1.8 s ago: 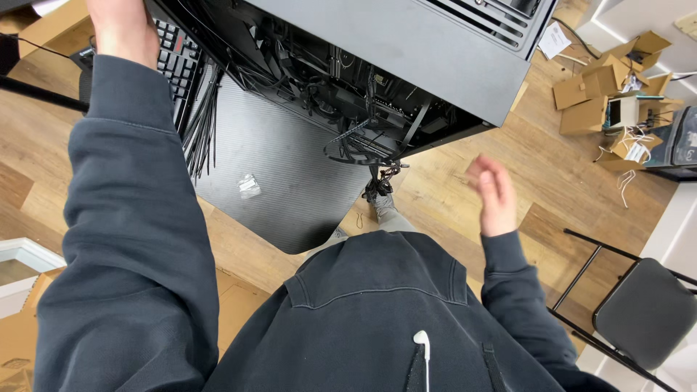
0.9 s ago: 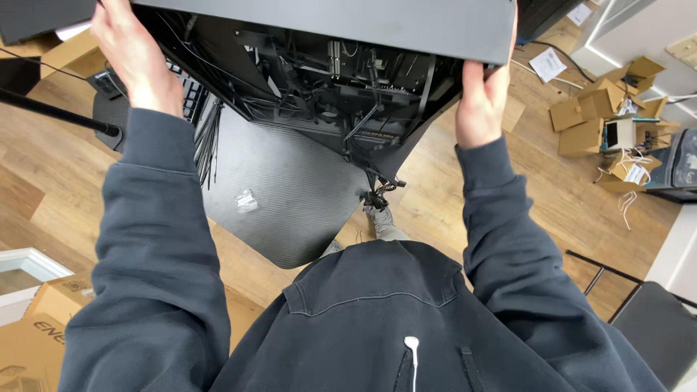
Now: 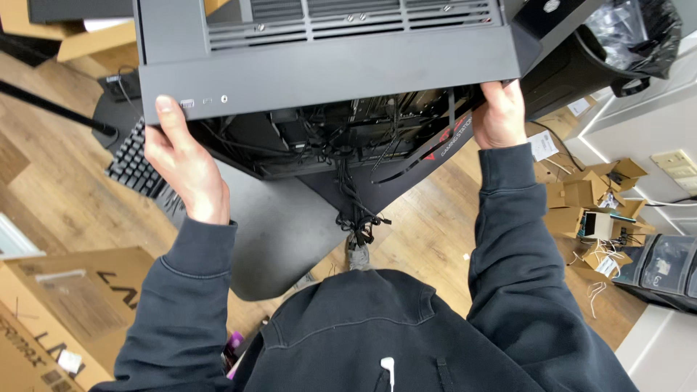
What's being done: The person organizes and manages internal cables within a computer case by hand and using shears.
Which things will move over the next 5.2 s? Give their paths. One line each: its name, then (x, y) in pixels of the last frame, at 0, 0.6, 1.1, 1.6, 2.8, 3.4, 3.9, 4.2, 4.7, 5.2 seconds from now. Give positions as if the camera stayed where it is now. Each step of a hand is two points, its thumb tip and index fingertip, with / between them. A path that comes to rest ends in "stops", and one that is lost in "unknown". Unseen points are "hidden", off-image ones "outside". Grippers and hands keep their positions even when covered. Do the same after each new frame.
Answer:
black computer case: (327, 82) (335, 84) (334, 90) (331, 130) stops
bundle of black power cables: (357, 213) (357, 213) (357, 213) (359, 216) (356, 228) (341, 223) (340, 221) (337, 236) (337, 234) (347, 224)
left hand: (161, 103)/(176, 143) (163, 104)/(177, 146) (158, 104)/(174, 143) (193, 194)/(213, 189) (338, 266)/(340, 294) (271, 266)/(273, 274) (320, 276)/(320, 263) (350, 285)/(353, 254) (324, 285)/(324, 292) (294, 272)/(292, 268)
right hand: (482, 71)/(493, 42) (484, 72)/(495, 45) (479, 76)/(491, 48) (373, 229)/(376, 215) (371, 224)/(369, 227) (374, 244)/(385, 231) (378, 235)/(375, 247) (380, 222)/(376, 228) (355, 242)/(356, 246) (401, 238)/(397, 233)

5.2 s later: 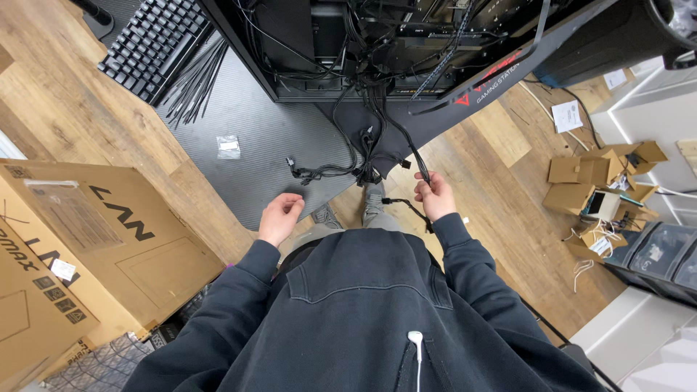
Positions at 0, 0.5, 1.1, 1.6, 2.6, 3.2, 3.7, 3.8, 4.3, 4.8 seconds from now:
bundle of black power cables: (368, 158) (367, 159) (370, 152) (383, 161) (382, 160) (384, 147) (368, 153) (370, 157) (368, 155) (373, 166)
left hand: (304, 203)/(302, 199) (323, 186)/(316, 167) (339, 192)/(339, 195) (358, 191)/(359, 190) (372, 149)/(343, 154) (405, 163)/(396, 161) (387, 159)/(376, 168) (391, 164)/(381, 170) (381, 158)/(378, 169) (395, 176)/(386, 170)
right hand: (420, 182)/(416, 176) (421, 178)/(418, 173) (359, 171)/(375, 169) (377, 186)/(375, 179) (377, 177)/(376, 180) (374, 195)/(388, 183) (388, 145)/(384, 145) (384, 138)/(382, 139) (368, 134)/(368, 141) (367, 139)/(371, 146)

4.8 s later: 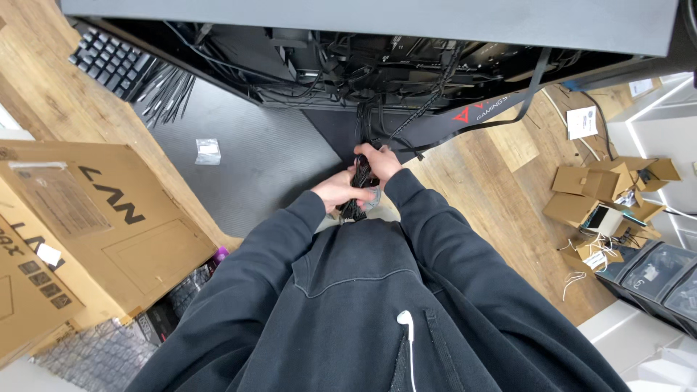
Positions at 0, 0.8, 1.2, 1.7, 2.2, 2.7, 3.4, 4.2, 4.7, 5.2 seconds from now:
bundle of black power cables: (359, 176) (331, 159) (340, 158) (360, 142) (372, 139) (383, 136) (367, 133) (362, 128) (354, 133) (359, 136)
long flat black cable: (512, 120) (512, 120) (512, 120) (512, 120) (512, 120) (512, 120) (512, 120) (512, 120) (527, 124) (506, 117)
left hand: (379, 191)/(373, 182) (343, 170)/(335, 184) (332, 173)/(324, 180) (360, 128)/(353, 130) (378, 122)/(372, 121) (388, 129)/(401, 121) (389, 122)/(377, 129) (371, 121)/(377, 131) (371, 120)/(365, 139) (374, 121)/(368, 130)
right hand: (355, 146)/(360, 152) (406, 157)/(398, 161) (380, 159)/(384, 157) (364, 128)/(362, 127) (354, 140)/(358, 132) (368, 149)/(378, 139) (359, 152)/(364, 152) (385, 105)/(378, 98) (422, 131)/(423, 132) (366, 152)/(372, 154)

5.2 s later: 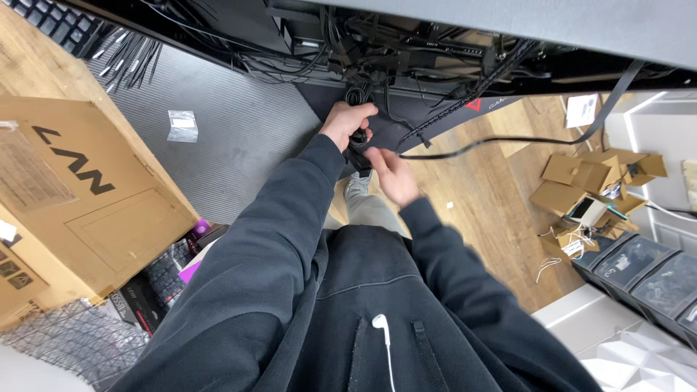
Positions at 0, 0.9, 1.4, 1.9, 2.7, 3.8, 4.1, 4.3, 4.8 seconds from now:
bundle of black power cables: (357, 128) (355, 133) (354, 138) (353, 121) (348, 122) (365, 124) (366, 136) (365, 137) (357, 159)
long flat black cable: (539, 139) (525, 143) stops
left hand: (376, 113)/(368, 122) (374, 106)/(363, 119) (377, 125)/(373, 131) (369, 122)/(365, 135) (363, 150)/(358, 143) (371, 137)/(352, 134) (233, 135)/(230, 125) (152, 42)/(156, 39) outside
right hand: (365, 150)/(371, 150) (370, 123)/(368, 129) (369, 134)/(380, 120) (364, 112)/(368, 105) (341, 91)/(353, 112) (327, 117)/(350, 117) (344, 117)/(349, 127) (352, 104)/(364, 134) (364, 124)/(362, 135)

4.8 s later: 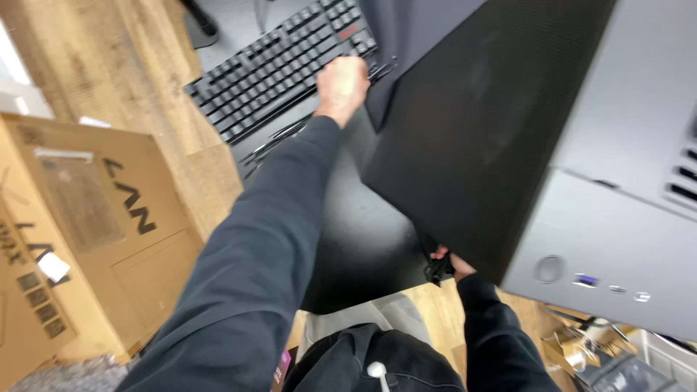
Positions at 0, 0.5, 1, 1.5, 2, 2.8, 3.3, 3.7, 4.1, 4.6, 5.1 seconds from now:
bundle of black power cables: (438, 265) (446, 268) (473, 269) (494, 280) (508, 288) (468, 272) (469, 273) (471, 273) (483, 275) (482, 266) (483, 268)
black zip tie: (368, 68) (389, 25) hidden hidden hidden (408, 242) (394, 230) (419, 239) (440, 247) (438, 232) (424, 235)
left hand: (367, 85)/(362, 80) (382, 39)/(381, 49) (328, 71)/(315, 80) outside (363, 291)/(357, 289) (414, 241)/(410, 242) (396, 230)/(395, 232) (421, 240)/(415, 240) (433, 239)/(429, 239) (432, 228)/(433, 225) (420, 230)/(420, 226)
right hand: (449, 234)/(447, 245) (439, 233)/(444, 245) (436, 231)/(444, 246) (445, 236)/(455, 250) (470, 252)/(463, 246) (439, 248)/(437, 242) (444, 249)/(438, 259) (463, 253)/(465, 241) (451, 255)/(452, 242) (444, 237)/(439, 246) (455, 234)/(446, 240)

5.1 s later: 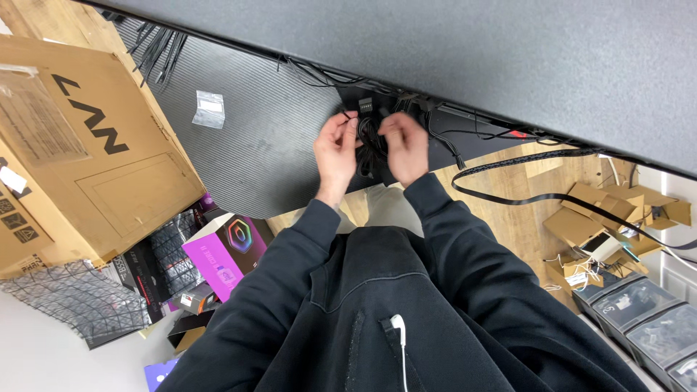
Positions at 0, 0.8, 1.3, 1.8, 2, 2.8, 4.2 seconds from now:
black zip tie: (357, 125) (379, 144) (384, 128) (380, 114) (374, 118) (372, 122) (377, 124)
left hand: (353, 121)/(355, 116) (330, 131)/(330, 139) (366, 130)/(364, 134) (380, 112)/(378, 110) (369, 118)/(372, 116) (369, 130)/(372, 121) (357, 125)/(361, 147)
right hand: (392, 122)/(382, 131) (434, 133)/(428, 138) (403, 130)/(403, 132) (382, 123)/(377, 134) (380, 118)/(376, 130) (377, 121)/(381, 141) (390, 129)/(394, 130)

